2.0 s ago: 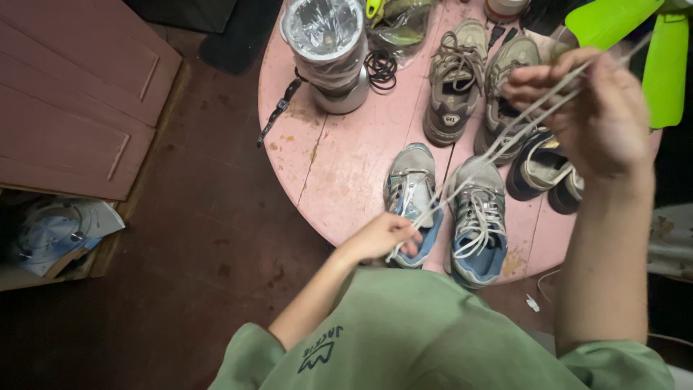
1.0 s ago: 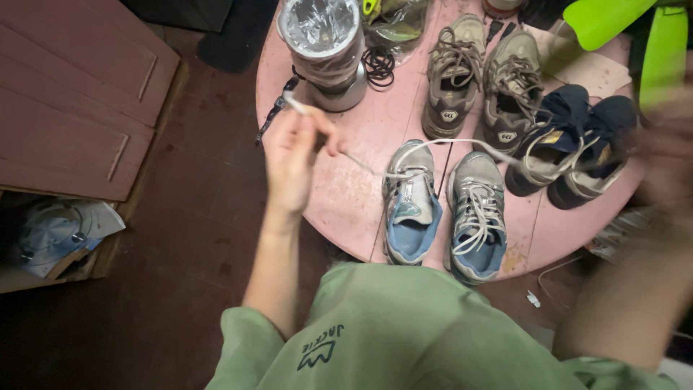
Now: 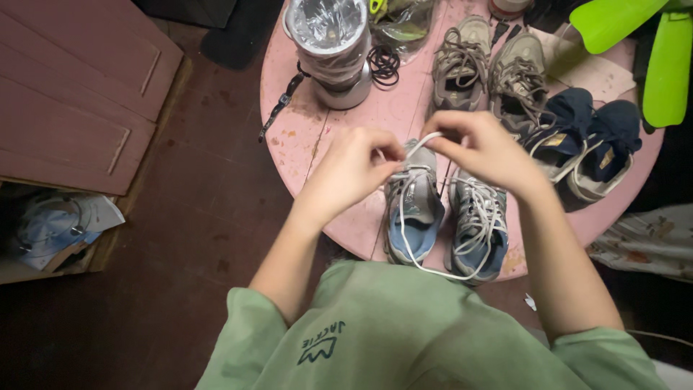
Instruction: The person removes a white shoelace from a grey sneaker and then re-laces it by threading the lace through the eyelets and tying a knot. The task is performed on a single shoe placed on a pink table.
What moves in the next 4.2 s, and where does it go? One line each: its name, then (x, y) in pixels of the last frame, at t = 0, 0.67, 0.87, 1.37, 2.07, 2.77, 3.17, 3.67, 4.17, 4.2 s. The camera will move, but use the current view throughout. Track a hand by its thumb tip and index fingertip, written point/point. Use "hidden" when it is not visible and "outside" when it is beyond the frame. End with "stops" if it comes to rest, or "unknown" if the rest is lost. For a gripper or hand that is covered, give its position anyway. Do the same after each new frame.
white shoelace: (412, 163) (433, 212) (423, 206) (423, 207) (426, 223) (430, 238) (428, 249) (443, 180) (422, 169) (421, 169)
left hand: (396, 167)/(399, 155) (380, 163)/(379, 157) (406, 180)/(394, 171) (404, 186)/(399, 178) (406, 196)/(404, 184) (417, 221)/(408, 214) (424, 231)/(416, 228) (434, 185)/(442, 191) (423, 158)/(431, 167) (425, 161)/(433, 167)
right hand: (428, 144)/(424, 140) (454, 146)/(449, 148) (414, 166)/(411, 157) (420, 162)/(422, 156) (426, 179)/(431, 170) (424, 182)/(436, 178) (423, 198)/(435, 196) (452, 174)/(453, 185) (433, 174)/(433, 171) (436, 173)/(434, 171)

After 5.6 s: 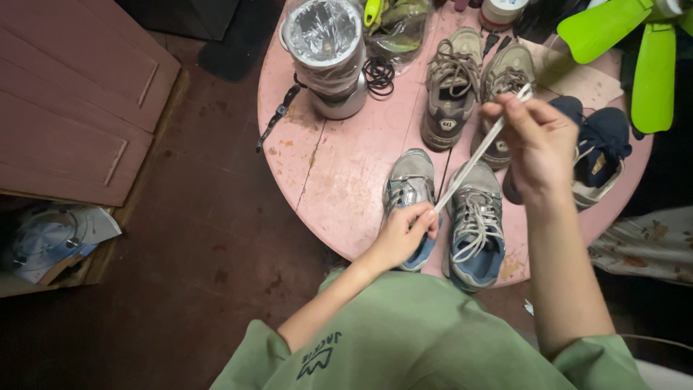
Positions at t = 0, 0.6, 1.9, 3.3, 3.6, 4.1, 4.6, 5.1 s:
white shoelace: (460, 179) (481, 163) (500, 151) (402, 178) (397, 178) (391, 193) (394, 192) (403, 187)
left hand: (432, 212)/(431, 228) (428, 229)/(427, 241) (426, 243)/(417, 245) (157, 109)/(198, 135) (70, 125)/(99, 116) (124, 115)/(137, 118) (387, 150)/(394, 144) (400, 192)/(388, 188)
right hand: (512, 102)/(502, 101) (544, 68)/(536, 67) (596, 48)/(583, 43) (661, 82)/(635, 83) (559, 125)/(551, 121) (494, 166)/(487, 162) (416, 213)/(434, 197) (440, 157)/(436, 132)

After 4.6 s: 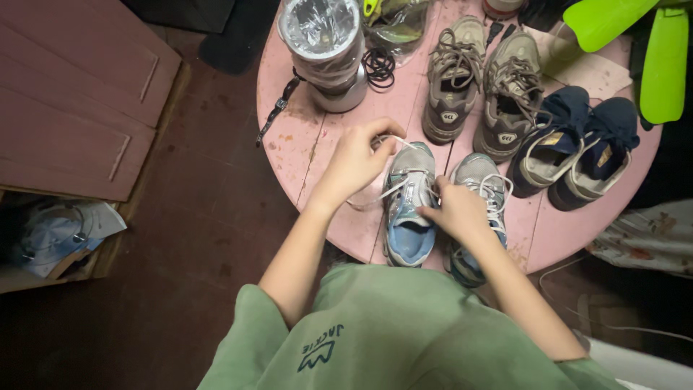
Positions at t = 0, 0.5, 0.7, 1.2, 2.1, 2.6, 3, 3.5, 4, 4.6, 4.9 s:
white shoelace: (396, 186) (407, 181) (401, 176) (394, 176) (390, 172) (385, 161) (387, 166) (402, 165) (401, 150) (380, 139) (379, 139)
left hand: (390, 144)/(397, 137) (404, 186)/(391, 182) (399, 175)/(396, 173) (385, 177)/(382, 173) (367, 177)/(372, 171) (362, 158)/(359, 154) (384, 173)/(382, 166) (358, 174)/(357, 175) (316, 156)/(319, 146) (270, 142)/(262, 139) (259, 131)/(259, 121)
right hand: (420, 208)/(438, 191) (444, 150)/(440, 125) (406, 182)/(400, 171) (405, 180)/(400, 178) (414, 171)/(411, 169) (401, 175)/(399, 175) (396, 171)/(394, 172) (452, 159)/(449, 161) (485, 147)/(482, 149) (485, 141)/(480, 140) (475, 147)/(469, 141)

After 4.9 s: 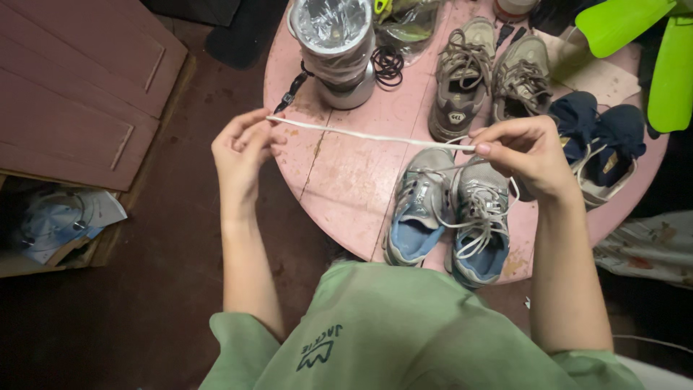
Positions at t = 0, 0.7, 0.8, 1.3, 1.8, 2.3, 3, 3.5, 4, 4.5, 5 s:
white shoelace: (384, 139) (393, 144) (392, 140) (395, 192) (446, 172) (452, 181) (454, 183) (456, 180) (450, 178) (449, 182) (425, 199)
grey sneaker with blue lining: (419, 206) (419, 206) (419, 206) (425, 209) (427, 211) (428, 214) (428, 214) (428, 213) (429, 216) (428, 217) (427, 208)
left hand: (265, 127)/(265, 117) (262, 115)/(262, 112) (259, 112)/(260, 110) (217, 93)/(213, 90) (436, 174)/(443, 170) (439, 170)/(440, 171) (447, 178)/(448, 174) (452, 185)/(454, 180) (440, 200)/(442, 190) (442, 194)/(441, 190) (393, 220)/(388, 215)
right hand: (481, 149)/(475, 144) (496, 165)/(495, 164) (491, 161)/(490, 159) (438, 232)/(452, 202) (496, 152)/(506, 142) (454, 199)/(459, 194) (437, 200)/(460, 180) (435, 201)/(459, 191) (447, 200)/(459, 182) (448, 199)/(455, 187) (450, 199)/(453, 185)

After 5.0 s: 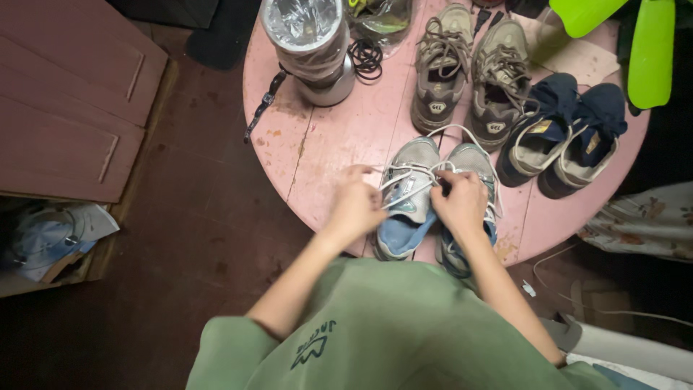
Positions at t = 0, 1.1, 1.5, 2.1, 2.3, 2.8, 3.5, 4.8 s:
white shoelace: (409, 190) (421, 162) (424, 164) (426, 212) (417, 213) (427, 175) (427, 183) (419, 178)
left hand: (379, 213)/(373, 208) (421, 198)/(419, 191) (419, 206)/(416, 200) (396, 294)/(396, 290) (409, 246)/(393, 241) (421, 201)/(421, 189) (414, 206)/(416, 198) (392, 209)/(388, 182)
right hand: (435, 188)/(437, 174) (434, 190)/(438, 178) (436, 189)/(439, 175) (438, 185)/(439, 176) (436, 180)/(438, 177) (439, 170)/(442, 170) (437, 181)/(444, 178) (443, 181)/(442, 174)

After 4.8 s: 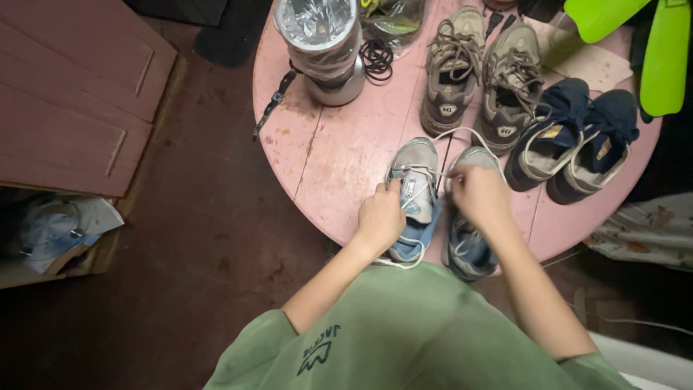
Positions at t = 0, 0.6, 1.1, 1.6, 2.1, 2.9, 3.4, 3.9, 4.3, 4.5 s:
white shoelace: (427, 179) (421, 185) (421, 162) (398, 154) (390, 141) (393, 150) (392, 149) (401, 150) (414, 143) (420, 149)
left hand: (399, 209)/(395, 182) (442, 173)/(443, 168) (419, 142)/(416, 136) (388, 121)/(383, 121) (383, 119)/(373, 123) (372, 111)/(358, 128) (370, 115)/(360, 133) (363, 137)/(352, 155) (420, 155)/(416, 141) (417, 150)/(411, 148)
right hand: (451, 182)/(449, 175) (460, 138)/(452, 130) (430, 172)/(436, 157) (411, 164)/(411, 157) (401, 149)/(397, 143) (414, 170)/(414, 161) (408, 168)/(409, 163) (440, 149)/(436, 136) (428, 147)/(423, 130) (424, 150)/(421, 136)

